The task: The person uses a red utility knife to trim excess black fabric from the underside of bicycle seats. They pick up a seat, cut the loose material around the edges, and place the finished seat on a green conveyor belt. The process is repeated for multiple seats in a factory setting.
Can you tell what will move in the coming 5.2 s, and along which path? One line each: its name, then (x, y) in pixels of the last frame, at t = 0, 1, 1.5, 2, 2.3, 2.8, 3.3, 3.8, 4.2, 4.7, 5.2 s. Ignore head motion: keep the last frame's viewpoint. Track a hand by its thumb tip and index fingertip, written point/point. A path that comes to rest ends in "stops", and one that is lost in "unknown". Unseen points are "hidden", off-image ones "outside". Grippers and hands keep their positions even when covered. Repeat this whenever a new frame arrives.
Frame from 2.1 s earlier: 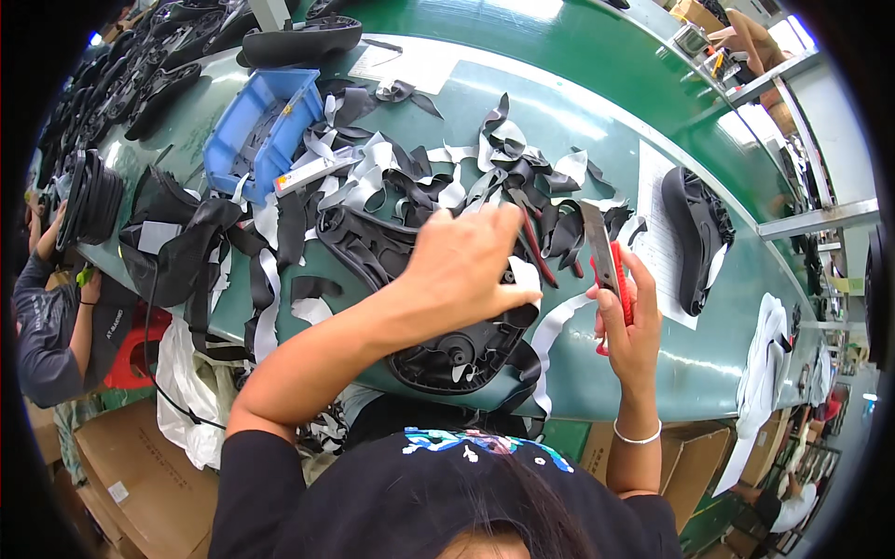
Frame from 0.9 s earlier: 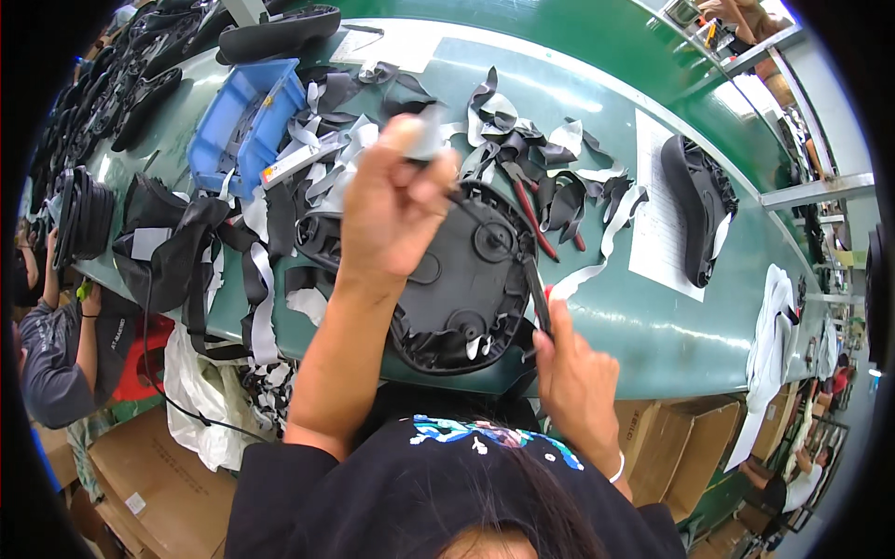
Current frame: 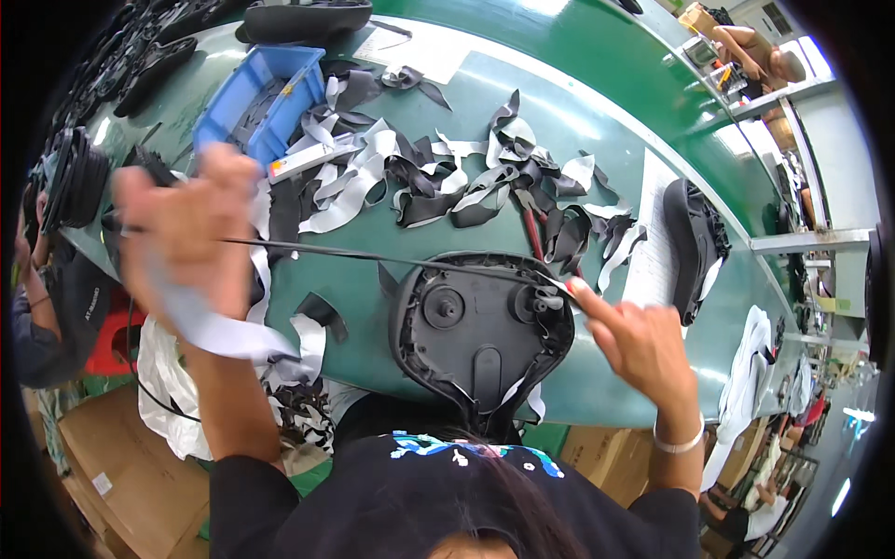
red utility knife: (576, 299) (578, 395) (692, 241) (573, 310) (586, 311) (534, 388) (635, 261) (568, 305) (555, 314) (580, 262) (566, 327)
black bicycle seat: (695, 247) (695, 247) (706, 248) (493, 284) (451, 285) (444, 310) (447, 307) (452, 316) (451, 309) (474, 282) (459, 329)
black and white fabric strip: (196, 300) (481, 223) hidden hidden hidden hidden hidden hidden hidden hidden hidden
black and white fabric strip: hidden hidden hidden hidden hidden hidden (568, 291) (541, 262) (539, 243) (485, 202) (484, 236)
left hand: (160, 173)/(183, 260) (490, 211)/(462, 196) (470, 187)/(446, 175) (425, 201)/(458, 218) (466, 215)/(455, 200) (412, 256)/(401, 227) (385, 300)/(340, 253) (521, 270)/(495, 278) (490, 212)/(507, 199) (435, 159)/(465, 173) (453, 216)/(441, 220)
right hand: (594, 326)/(576, 286) (559, 414)/(578, 382) (675, 238)/(684, 233) (554, 325)/(562, 298) (564, 334)/(580, 283) (527, 408)/(549, 366) (597, 278)/(609, 251) (567, 335)/(571, 286) (555, 351)/(569, 305) (590, 297)/(576, 254) (583, 364)/(576, 318)

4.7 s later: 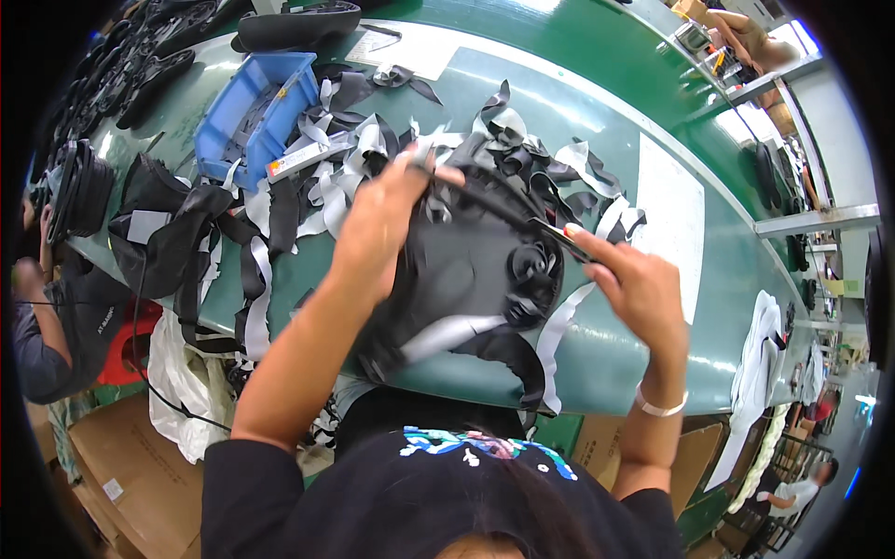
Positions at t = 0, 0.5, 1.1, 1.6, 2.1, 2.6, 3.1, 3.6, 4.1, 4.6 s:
red utility knife: (571, 245) (561, 311) (560, 343) (544, 388) (514, 402) (589, 200) (603, 275) (547, 309) (522, 256) (689, 183)
black bicycle seat: (468, 273) (455, 319) (455, 325) (446, 327) (439, 315) (438, 244) (446, 241) (443, 239) (421, 270) (451, 6)
black and white fabric strip: (468, 189) (466, 219) (430, 169) (263, 228) (221, 180) hidden hidden hidden hidden hidden
left hand: (416, 150)/(447, 163) (433, 201)/(423, 206) (367, 79)/(391, 86) (147, 232)/(171, 216) (160, 207)/(154, 199) (536, 286)/(489, 286) (538, 273)/(505, 274) (506, 265)/(489, 283) (401, 200)/(380, 212) (589, 164)/(583, 151)
right hand: (585, 280)/(566, 237) (581, 348)/(570, 300) (569, 374)/(569, 324) (535, 422)/(559, 367) (523, 429)/(543, 371) (566, 214)/(586, 189) (594, 300)/(616, 259) (553, 344)/(555, 297) (515, 280)/(529, 240) (677, 179)/(684, 174)

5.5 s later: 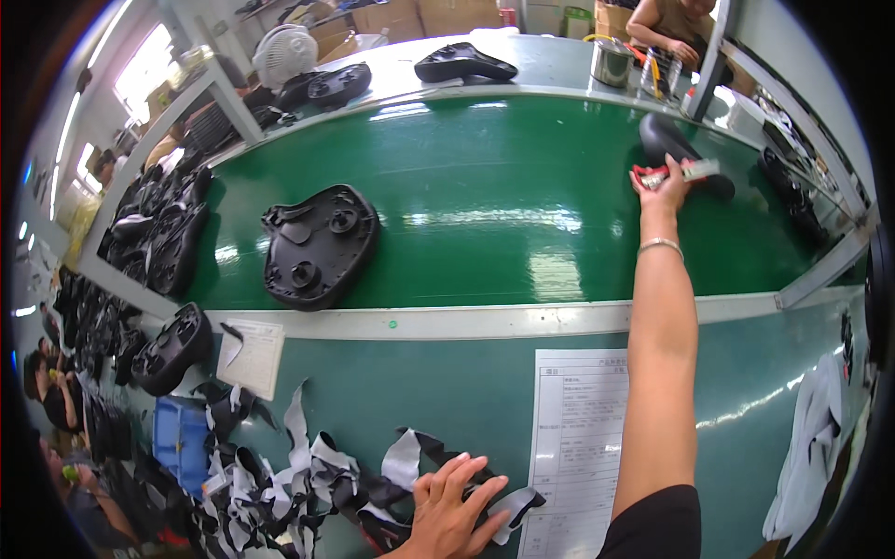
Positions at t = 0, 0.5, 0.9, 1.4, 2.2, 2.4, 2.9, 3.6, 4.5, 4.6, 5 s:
red utility knife: (668, 173) (572, 537) outside outside outside outside outside outside outside outside outside
black bicycle seat: (681, 151) (521, 511) outside outside outside outside outside outside outside outside outside
black and white fabric strip: hidden hidden hidden hidden outside outside outside outside outside (128, 551) hidden
left hand: (506, 515)/(505, 482) (448, 496)/(440, 449) (304, 555)/(321, 517) outside/(304, 534) outside outside outside outside (146, 539)/(160, 551) (133, 536)/(144, 541) outside/(317, 550)
right hand: (664, 156)/(683, 160) (562, 548)/(560, 525) outside outside outside outside outside outside outside outside outside

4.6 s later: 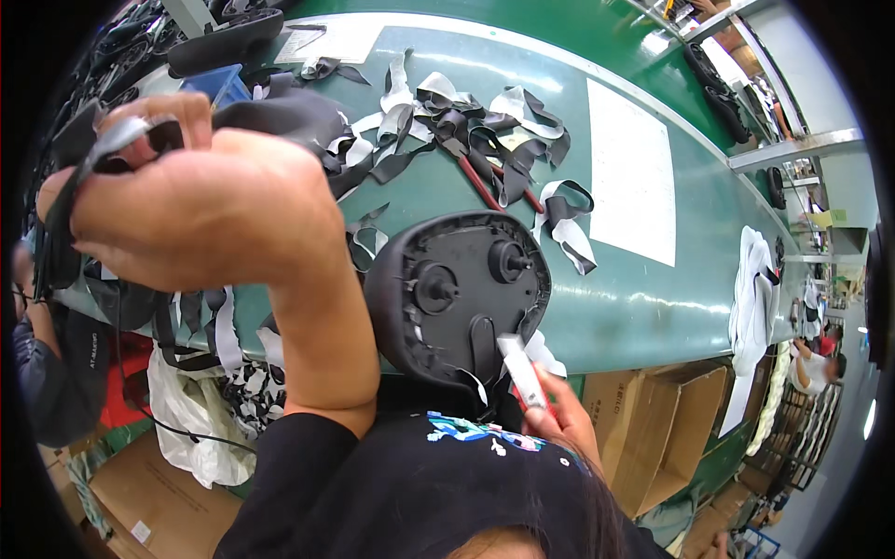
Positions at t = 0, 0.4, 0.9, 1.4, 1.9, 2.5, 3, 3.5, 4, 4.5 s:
red utility knife: (526, 383) (556, 225) (695, 151) (701, 103) (704, 110) (651, 218) (546, 220) (565, 317) (494, 189) (533, 266)
black bicycle seat: (461, 300) (436, 290) outside outside outside outside hidden hidden hidden hidden
black bicycle seat with green sticker: hidden (726, 110) (726, 110) (726, 110) (708, 88) (574, 144) (433, 219) (407, 264) (411, 274) (427, 274)
black and white fabric strip: hidden hidden hidden hidden hidden hidden hidden (506, 263) (484, 241) (470, 273)
left hand: (182, 75)/(215, 71) (413, 218)/(387, 226) (597, 191)/(593, 170) (579, 217)/(584, 189) (594, 214)/(590, 183) (495, 117)/(505, 113) (443, 152)/(440, 165) (380, 203)/(384, 207) (480, 249)/(469, 211) (476, 276)/(453, 281)
right hand: (535, 401)/(549, 358) (530, 259)/(559, 209) (686, 141)/(691, 141) (696, 93)/(703, 96) (700, 103)/(698, 101) (629, 239)/(643, 205) (560, 246)/(525, 210) (533, 334)/(559, 280) (492, 240)/(501, 173) (550, 297)/(537, 247)

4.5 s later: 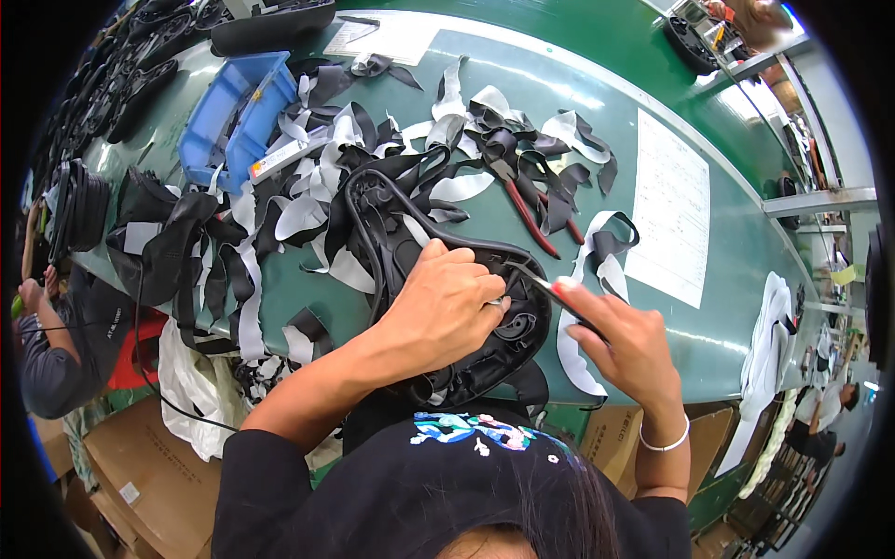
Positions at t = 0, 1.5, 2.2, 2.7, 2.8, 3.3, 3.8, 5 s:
red utility knife: (562, 298) (577, 219) (593, 285) (594, 358) (621, 319) (686, 149) (616, 10) (568, 295)
black bicycle seat with green sticker: (454, 300) (471, 256) (469, 310) (480, 308) (463, 304) outside stops
black bicycle seat with green sticker: (688, 45) (688, 45) (688, 45) (688, 45) (688, 45) (688, 45) (688, 45) (458, 247)
black and white fabric strip: (496, 296) (454, 162) (522, 246) (425, 109) (359, 208) hidden hidden hidden
left hand: (504, 303)/(479, 306) (420, 128)/(467, 148) (549, 238)/(530, 233) (383, 131)/(393, 116) (465, 221)/(457, 197) (488, 159)/(488, 126) (479, 185)/(458, 147) (452, 154)/(451, 156)
right hand: (575, 329)/(568, 279) (590, 254)/(574, 207) (599, 315)/(589, 267) (575, 371)/(596, 335) (602, 336)/(624, 306) (658, 147)/(676, 133) (602, 5)/(614, 3) (568, 325)/(568, 274)

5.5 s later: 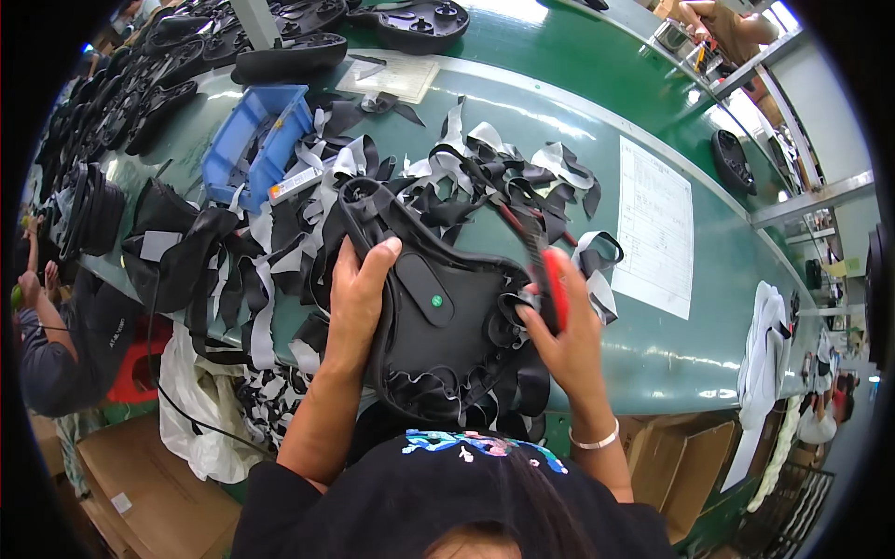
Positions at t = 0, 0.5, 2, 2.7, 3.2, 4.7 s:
red utility knife: (548, 279) (581, 295) (572, 286) (576, 378) (658, 286) (514, 248)
black bicycle seat with green sticker: (441, 314) (444, 317) (470, 304) (488, 331) (470, 86) (482, 1)
black and white fabric strip: (520, 300) (503, 276) (223, 222) (297, 76) (517, 246) hidden
pile of black and white fabric scraps: (427, 182) (427, 182) (427, 182) (427, 182) (427, 182) (311, 418)
left hand: (386, 244)/(384, 235) (502, 289)/(490, 281) (176, 152)/(211, 153) (397, 69)/(423, 98) (410, 107)/(412, 118) (291, 436)/(284, 399)
right hand: (540, 310)/(571, 260) (547, 337)/(580, 271) (594, 318)/(572, 280) (569, 396)/(585, 353) (631, 289)/(640, 278) (494, 263)/(488, 238)

